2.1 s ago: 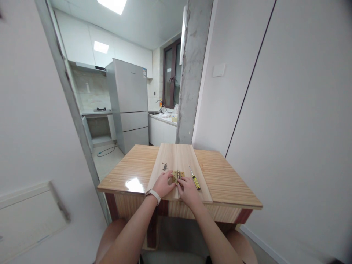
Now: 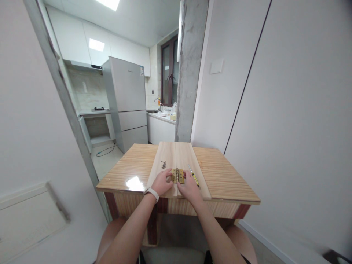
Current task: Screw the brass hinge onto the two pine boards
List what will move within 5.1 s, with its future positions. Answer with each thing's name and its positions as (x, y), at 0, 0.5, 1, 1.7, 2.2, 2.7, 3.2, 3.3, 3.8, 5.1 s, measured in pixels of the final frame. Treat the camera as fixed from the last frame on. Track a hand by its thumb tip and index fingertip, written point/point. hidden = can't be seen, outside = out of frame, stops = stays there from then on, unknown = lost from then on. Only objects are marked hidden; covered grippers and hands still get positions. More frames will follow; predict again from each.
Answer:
yellow and black screwdriver: (194, 178) (194, 178) (194, 178) (194, 178) (194, 178) (194, 177) (194, 177) (194, 178) (195, 170) (175, 155)
left hand: (171, 182)/(174, 169) (171, 182)/(174, 170) (171, 181)/(173, 170) (163, 169)/(164, 168) (166, 168)/(167, 169) (172, 167)/(175, 168) (173, 168)/(176, 168) stops
right hand: (180, 182)/(181, 173) (180, 182)/(181, 173) (179, 181)/(181, 173) (180, 180)/(182, 173) (186, 177)/(187, 173) (197, 184)/(197, 183) (197, 184)/(197, 183) (196, 184)/(197, 183) (201, 174)/(198, 172) (178, 152)/(173, 152)

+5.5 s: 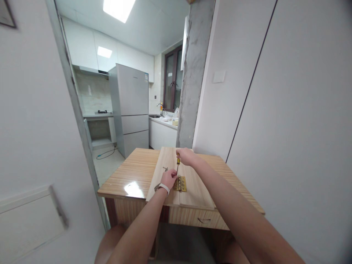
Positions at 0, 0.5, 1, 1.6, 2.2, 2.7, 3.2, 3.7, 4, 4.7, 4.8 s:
left hand: (177, 177)/(178, 176) (178, 176)/(178, 177) (178, 176)/(178, 177) (178, 176)/(178, 177) (178, 176)/(178, 177) (178, 176)/(178, 177) (179, 176)/(178, 177) (181, 169)/(177, 160) (180, 161)/(179, 153) stops
right hand: (178, 157)/(178, 157) (178, 155)/(175, 155) (175, 155)/(178, 155) (178, 155)/(177, 156) (181, 155)/(177, 155) (175, 156)/(179, 156) (177, 154)/(176, 156) (177, 154)/(179, 156) (182, 153)/(182, 155) (171, 186)/(175, 177) (171, 186)/(175, 177)

